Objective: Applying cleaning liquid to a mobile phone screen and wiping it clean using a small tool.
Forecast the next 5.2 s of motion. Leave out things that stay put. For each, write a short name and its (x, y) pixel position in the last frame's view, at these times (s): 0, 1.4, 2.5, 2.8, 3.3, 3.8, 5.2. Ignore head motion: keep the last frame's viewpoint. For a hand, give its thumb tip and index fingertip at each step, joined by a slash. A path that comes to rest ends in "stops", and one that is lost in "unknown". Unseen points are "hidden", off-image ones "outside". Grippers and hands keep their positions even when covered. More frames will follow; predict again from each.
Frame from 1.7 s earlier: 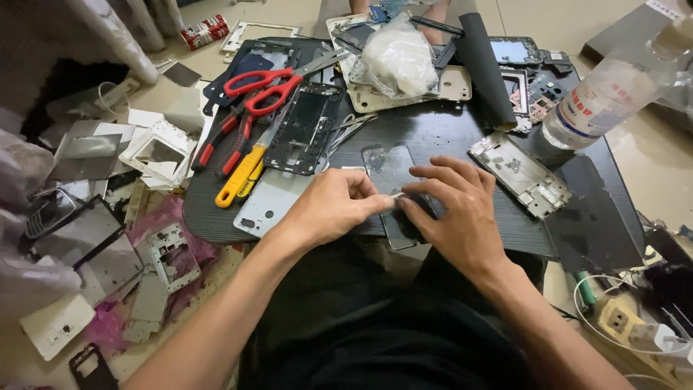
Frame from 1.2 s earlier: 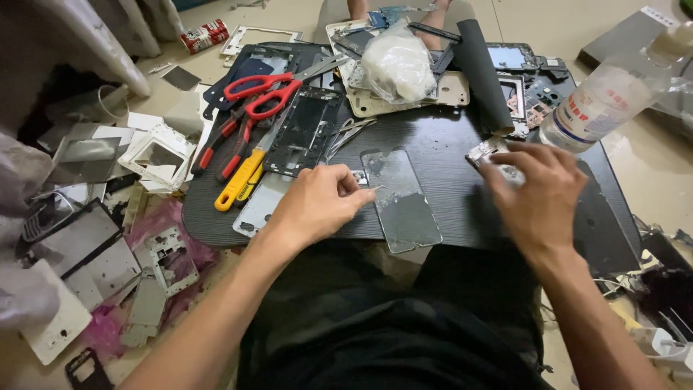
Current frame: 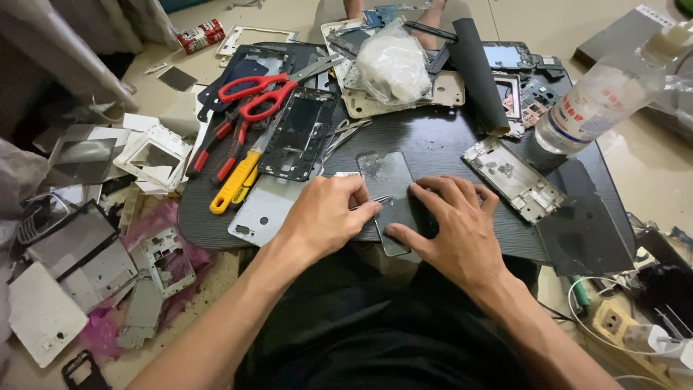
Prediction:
curved-tip metal tweezers: (375, 202) (380, 203) (363, 168) (357, 174) (371, 168) (375, 162) (348, 137)
left hand: (373, 207)/(360, 212) (376, 211)/(366, 217) (369, 174)/(355, 175) (359, 182)/(352, 174) (370, 177)/(365, 160) (374, 170)/(366, 155) (353, 177)/(348, 177)
right hand: (387, 234)/(412, 190) (388, 211)/(397, 196) (507, 163)/(509, 148) (449, 183)/(447, 169) (507, 160)/(515, 145) (518, 164)/(522, 144) (390, 232)/(411, 193)

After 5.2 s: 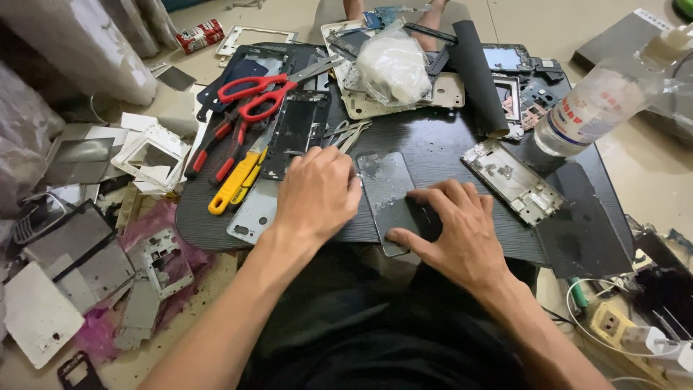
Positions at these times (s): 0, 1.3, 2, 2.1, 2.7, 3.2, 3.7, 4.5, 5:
cracked phone screen glass: (393, 202) (400, 203) (403, 206) (400, 203) (400, 203) (401, 205) (403, 204) (404, 191) (402, 191)
small razor blade: (357, 181) hidden hidden hidden hidden hidden hidden (380, 199) (375, 202)
left hand: (354, 179)/(348, 179) (378, 188)/(375, 197) (392, 167)/(386, 175) (382, 157)/(379, 166) (374, 156)/(373, 159) (392, 172)/(393, 172) (389, 180)/(390, 178) (374, 197)/(375, 198) (368, 204)/(371, 204)
right hand: (391, 234)/(411, 195) (391, 235)/(418, 171) (390, 237)/(420, 172) (391, 234)/(420, 171) (392, 233)/(421, 171) (390, 235)/(421, 173) (396, 230)/(424, 170) (409, 218)/(432, 171) (408, 220)/(431, 171)

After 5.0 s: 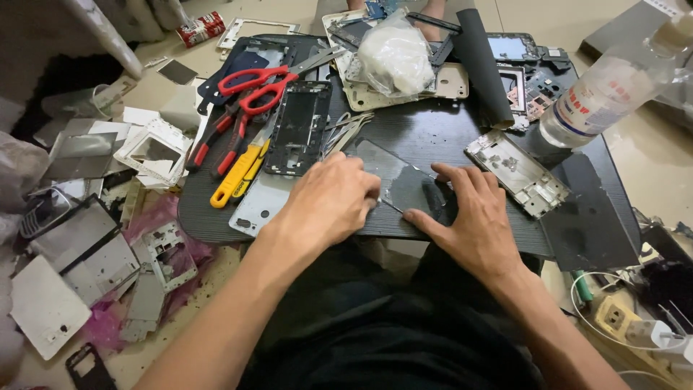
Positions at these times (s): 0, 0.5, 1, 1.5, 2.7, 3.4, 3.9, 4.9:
cracked phone screen glass: (403, 184) (403, 184) (402, 182) (401, 183) (403, 182) (380, 177) (384, 179) (375, 179)
small razor blade: (376, 196) (376, 184) (377, 186) hidden (386, 191) (364, 188) (349, 185) (349, 185)
small gray cotton wad: hidden hidden hidden hidden hidden (398, 185) (406, 197) (389, 200)
left hand: (369, 198)/(371, 198) (371, 181)/(372, 180) (371, 188)/(374, 186) (370, 193)/(372, 193) (385, 193)/(384, 198) (358, 197)/(367, 186) (355, 201)/(368, 186) (343, 189)/(357, 178)
right hand: (409, 213)/(432, 165) (408, 214)/(432, 165) (406, 213)/(433, 165) (408, 212)/(434, 165) (408, 209)/(432, 174) (400, 188)/(399, 181) (412, 199)/(408, 195) (395, 206)/(389, 206)

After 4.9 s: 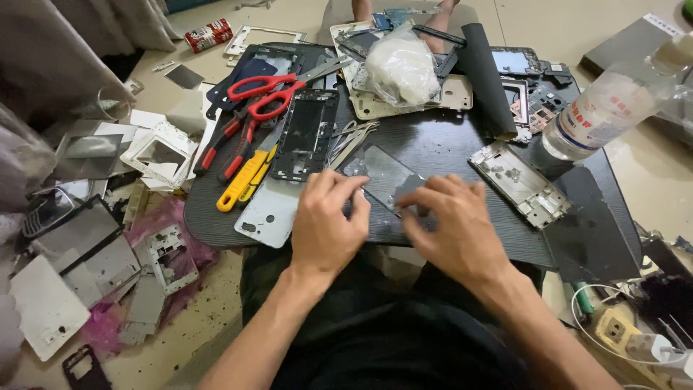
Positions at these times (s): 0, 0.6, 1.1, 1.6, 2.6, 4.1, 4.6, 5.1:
cracked phone screen glass: (391, 185) (406, 187) (406, 187) (406, 187) (406, 187) (409, 190) stops
slim metal tweezers: hidden hidden hidden hidden (386, 205) (360, 209) (384, 202) (387, 201)
small gray cotton wad: (400, 206) (445, 191) (422, 196) (443, 171) stops
left hand: (354, 194)/(368, 183) (351, 192)/(344, 185) (343, 190)/(343, 183) (342, 141)/(337, 139) (398, 198)/(388, 207) (368, 202)/(368, 202) (378, 205)/(367, 203) (383, 206)/(371, 205)
right hand: (405, 212)/(399, 212) (457, 190)/(463, 188) (440, 191)/(441, 172) (467, 179)/(456, 155) (401, 207)/(398, 189) (414, 219)/(442, 179) (415, 220)/(436, 178) (417, 220)/(433, 178)

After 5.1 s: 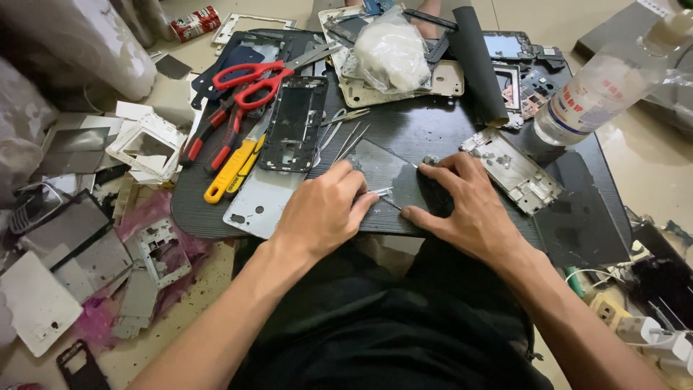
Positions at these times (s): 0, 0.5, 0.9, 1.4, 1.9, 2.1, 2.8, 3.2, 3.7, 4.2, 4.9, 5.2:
curved-tip metal tweezers: (350, 143) (350, 143) (350, 143) (350, 143) (350, 143) (350, 143) (350, 143) (350, 143) (350, 143) (377, 112) (348, 178) (356, 187)
slim metal tweezers: (375, 193) (374, 193) (374, 194) (377, 195) (379, 199) (378, 197) (383, 193) (364, 179) (341, 164) stops
left hand: (370, 197)/(359, 197) (378, 195)/(369, 199) (369, 199)/(355, 196) (372, 199)/(360, 200) (375, 202)/(361, 210) (375, 197)/(361, 212) (381, 199)/(366, 194) (367, 195)/(354, 206) (338, 184)/(328, 174) (355, 133)/(357, 124) (338, 188)/(340, 188) (345, 192)/(339, 206)
right hand: (405, 211)/(422, 168) (405, 212)/(425, 169) (404, 210)/(424, 167) (405, 209)/(423, 168) (404, 211)/(422, 168) (404, 210)/(421, 169) (405, 212)/(424, 170) (401, 211)/(425, 170) (406, 189)/(436, 174) (412, 189)/(421, 177) (405, 192)/(413, 181) (396, 197)/(409, 176)

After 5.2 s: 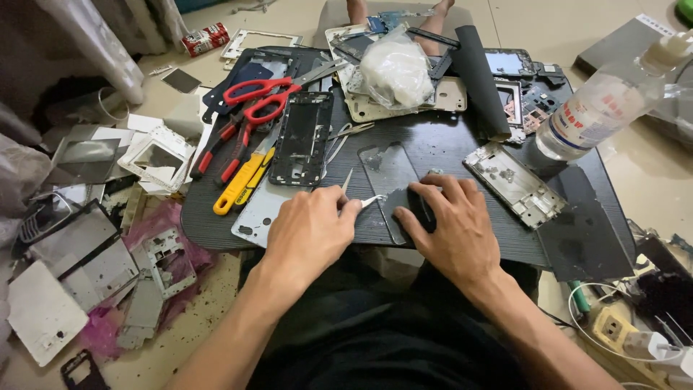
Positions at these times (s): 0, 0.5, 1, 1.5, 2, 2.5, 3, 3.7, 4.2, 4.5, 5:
curved-tip metal tweezers: (365, 203) (375, 201) (377, 206) (378, 206) (375, 208) (369, 205) (373, 208) (381, 216) (389, 216) (381, 208) (371, 201)
left hand: (350, 203)/(344, 216) (365, 203)/(358, 223) (373, 216)/(360, 219) (373, 213)/(360, 221) (370, 215)/(357, 223) (368, 212)/(351, 218) (366, 214)/(357, 218) (374, 217)/(362, 237) (381, 220)/(364, 237) (378, 213)/(363, 227) (368, 205)/(348, 215)
right hand: (400, 208)/(413, 187) (398, 209)/(409, 186) (399, 206)/(412, 185) (400, 205)/(412, 185) (401, 203)/(413, 185) (399, 206)/(411, 186) (399, 207)/(411, 186) (394, 217)/(403, 193) (401, 211)/(403, 207) (404, 207)/(410, 206) (491, 166)/(503, 161)

